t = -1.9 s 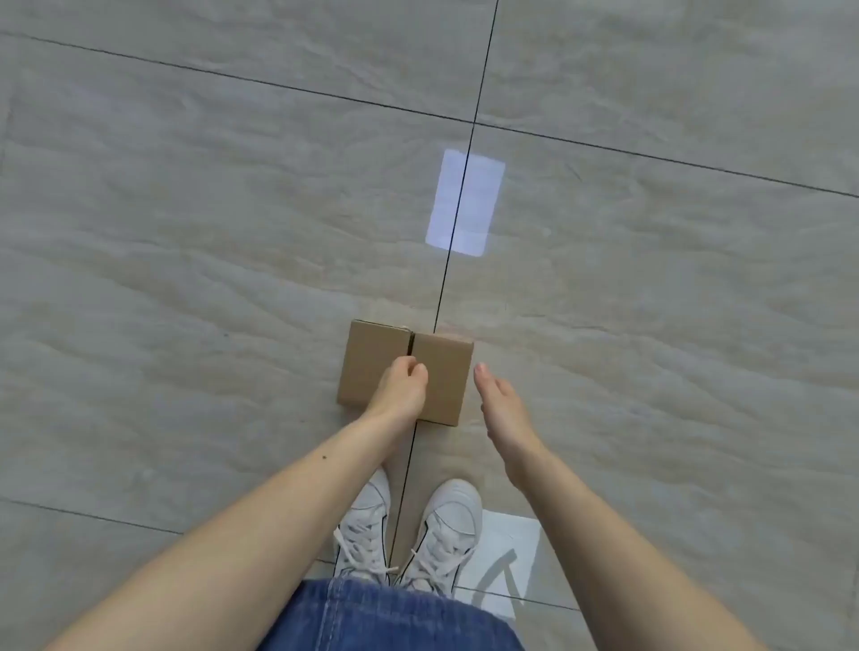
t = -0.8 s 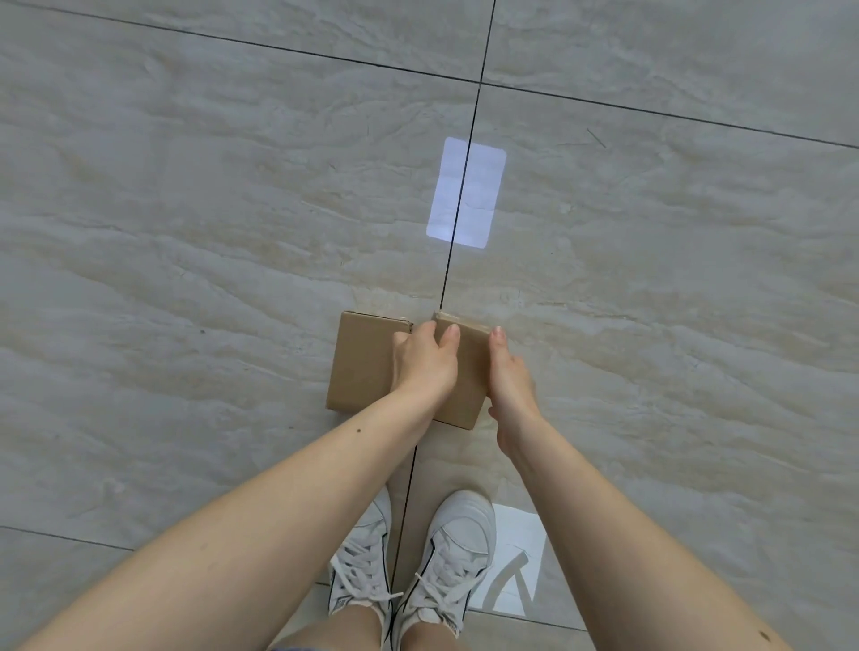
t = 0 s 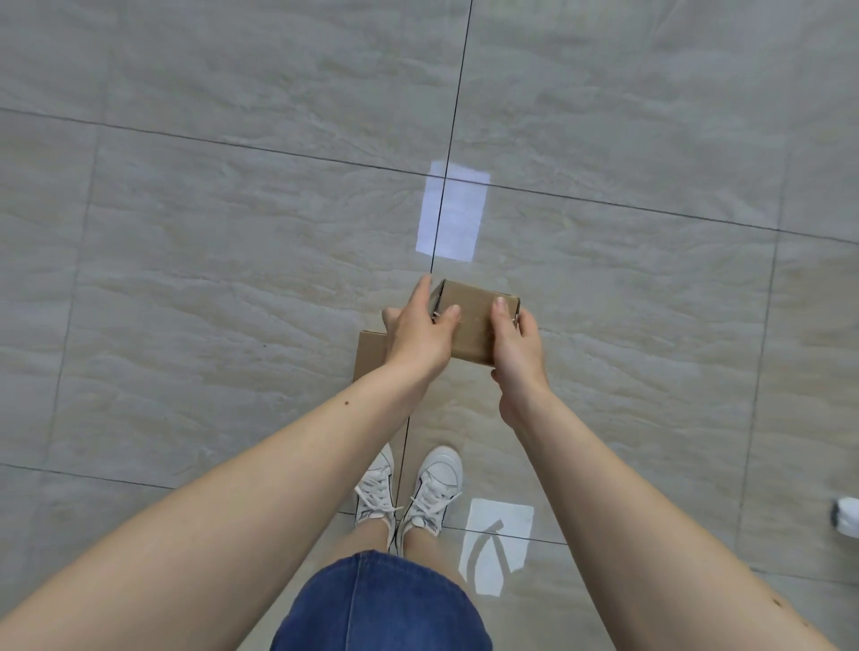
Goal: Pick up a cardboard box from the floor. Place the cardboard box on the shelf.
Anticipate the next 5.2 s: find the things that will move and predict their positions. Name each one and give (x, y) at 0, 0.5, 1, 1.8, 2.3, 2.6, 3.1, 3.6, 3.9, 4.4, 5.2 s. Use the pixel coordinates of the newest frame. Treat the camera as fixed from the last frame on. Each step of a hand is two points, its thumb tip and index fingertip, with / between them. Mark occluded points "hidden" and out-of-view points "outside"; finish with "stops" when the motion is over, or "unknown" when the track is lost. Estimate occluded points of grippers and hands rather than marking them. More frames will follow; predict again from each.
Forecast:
small cardboard box with white label: (475, 322) (547, 205) hidden hidden hidden hidden hidden hidden hidden hidden hidden
left hand: (451, 301)/(428, 272) (478, 199)/(463, 101) unknown
right hand: (494, 297)/(493, 300) (596, 103)/(609, 168) unknown

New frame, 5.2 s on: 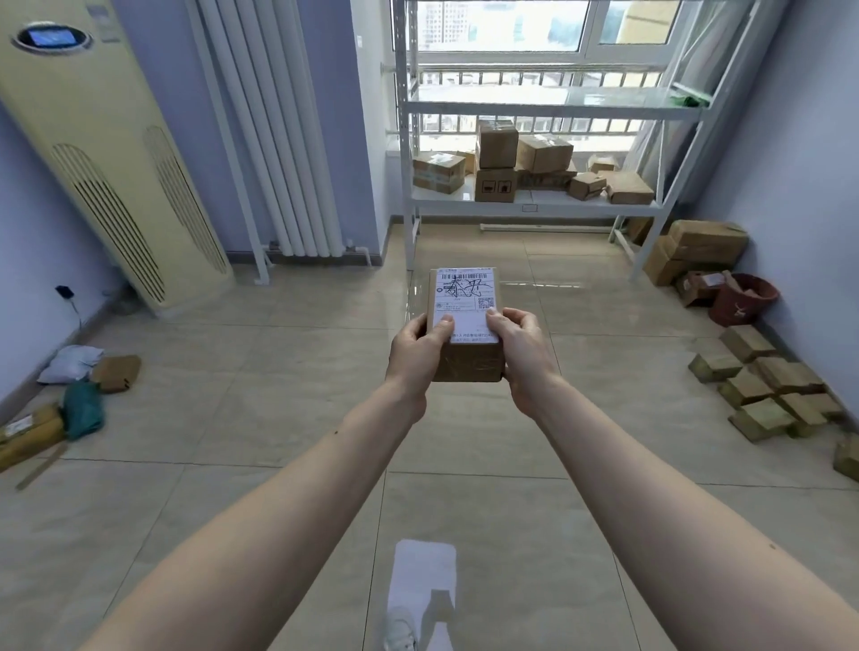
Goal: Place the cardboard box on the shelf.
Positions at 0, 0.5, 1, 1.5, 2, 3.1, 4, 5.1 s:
small cardboard box with white label: (466, 323) (443, 236) (440, 184) (433, 148) (439, 123) (449, 90) stops
left hand: (449, 316)/(455, 312) (426, 219)/(431, 218) (430, 166)/(432, 167) (423, 131)/(425, 132) (430, 107)/(432, 110) (444, 79)/(445, 83) (449, 84)/(445, 86) (446, 93)/(442, 86)
right hand: (487, 309)/(494, 311) (456, 220)/(463, 224) (449, 167)/(454, 172) (438, 132)/(444, 138) (443, 109)/(447, 113) (451, 72)/(456, 81) (455, 81)/(458, 85) (453, 92)/(460, 84)

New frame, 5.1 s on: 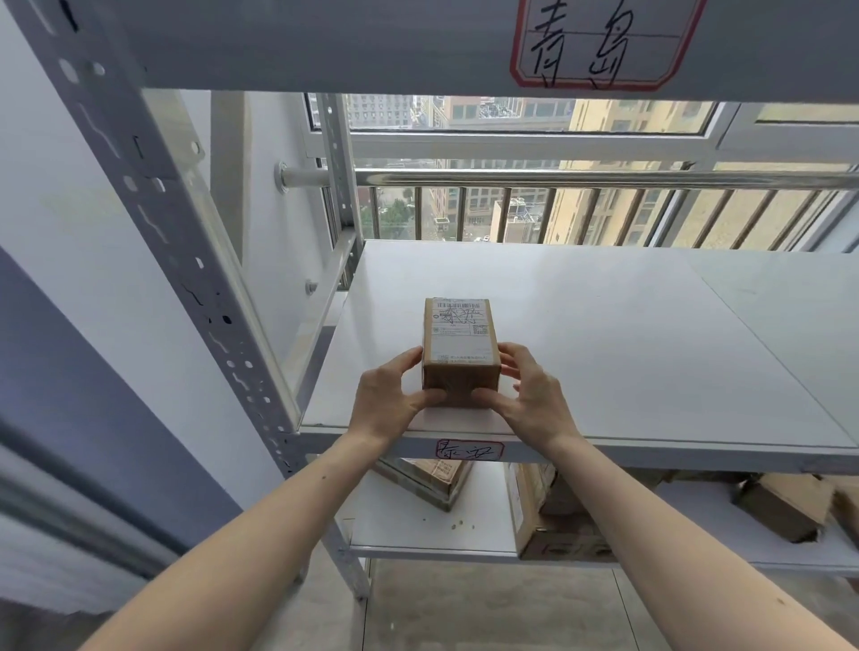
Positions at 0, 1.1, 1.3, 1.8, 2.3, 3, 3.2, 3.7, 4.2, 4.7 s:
small cardboard box with white label: (460, 350) (459, 317) (460, 317) (459, 317) (459, 317) (459, 317) hidden hidden hidden hidden
left hand: (444, 392)/(429, 344) (444, 349)/(437, 312) (447, 352)/(432, 322) (433, 345)/(403, 307) (389, 349)/(375, 330) (187, 598)/(165, 587) outside unknown
right hand: (472, 391)/(493, 344) (471, 349)/(488, 312) (468, 351)/(496, 307) (476, 345)/(505, 308) (432, 354)/(442, 330) (229, 557)/(224, 536) outside unknown

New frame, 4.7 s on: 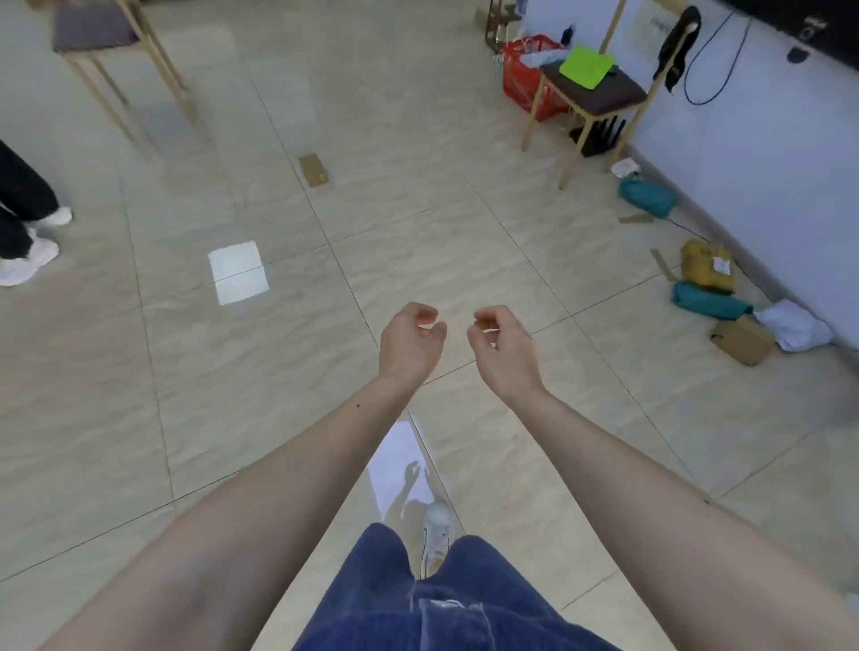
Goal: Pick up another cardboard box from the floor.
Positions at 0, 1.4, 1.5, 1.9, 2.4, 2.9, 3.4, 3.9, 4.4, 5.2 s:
left hand: (439, 321)/(435, 313) (291, 55)/(291, 59) (285, 46)/(286, 50) (265, 6)/(267, 9) outside outside outside outside/(279, 5) (293, 33)/(297, 40) (313, 147)/(327, 155)
right hand: (474, 326)/(475, 315) (309, 52)/(312, 53) (304, 42)/(307, 44) (285, 5)/(288, 8) outside outside outside outside (270, 29)/(273, 37) (300, 146)/(297, 158)

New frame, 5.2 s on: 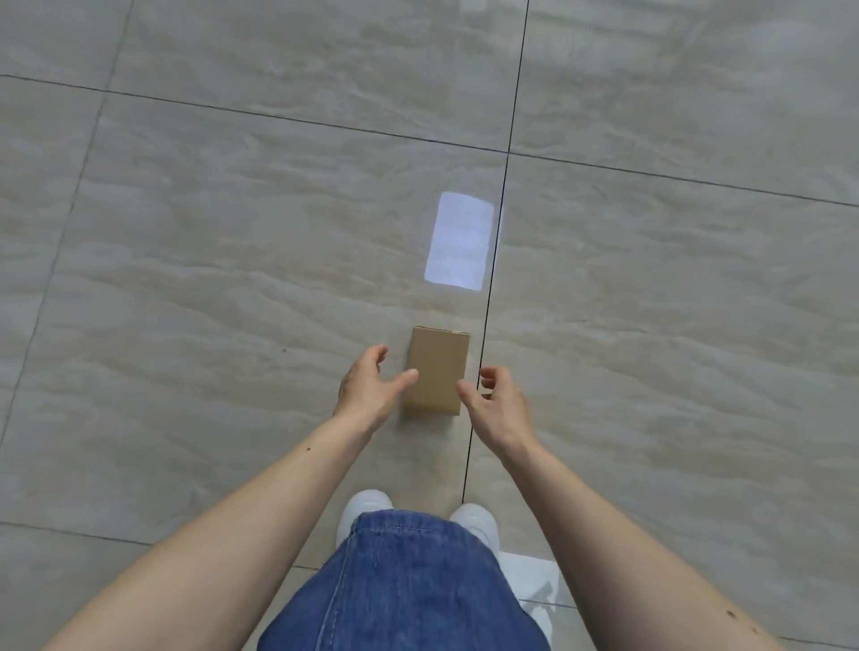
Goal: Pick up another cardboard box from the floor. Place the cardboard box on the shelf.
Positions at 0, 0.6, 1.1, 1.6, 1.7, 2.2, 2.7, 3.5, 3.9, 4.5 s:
small taped cardboard box with white label: (436, 372) (437, 370) (453, 339) hidden hidden hidden hidden hidden hidden hidden
left hand: (417, 369)/(384, 346) (430, 361)/(417, 343) (444, 353)/(403, 285) unknown
right hand: (460, 380)/(480, 369) (448, 356)/(462, 352) (477, 290)/(494, 313) unknown

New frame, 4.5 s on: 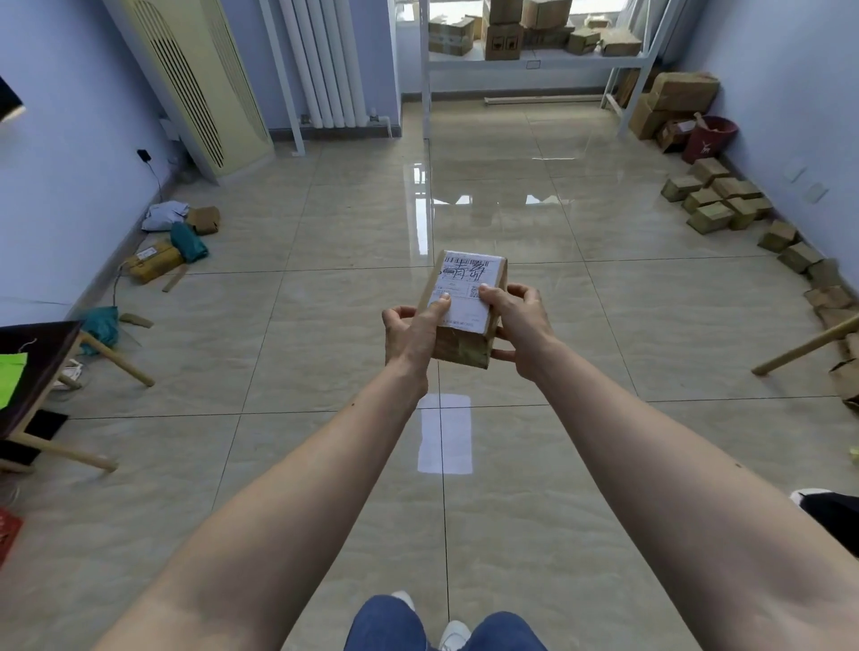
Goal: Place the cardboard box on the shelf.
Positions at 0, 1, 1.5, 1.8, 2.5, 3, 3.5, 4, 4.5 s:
small taped cardboard box with white label: (464, 307) (440, 173) (448, 113) (439, 79) (443, 22) outside outside outside outside
left hand: (445, 297)/(420, 312) (439, 160)/(422, 157) (447, 97)/(431, 100) (437, 68)/(425, 67) (441, 15)/(438, 9) outside outside outside outside
right hand: (481, 289)/(500, 288) (450, 160)/(463, 172) (456, 102)/(468, 116) (447, 71)/(457, 83) (449, 21)/(455, 27) outside outside outside outside

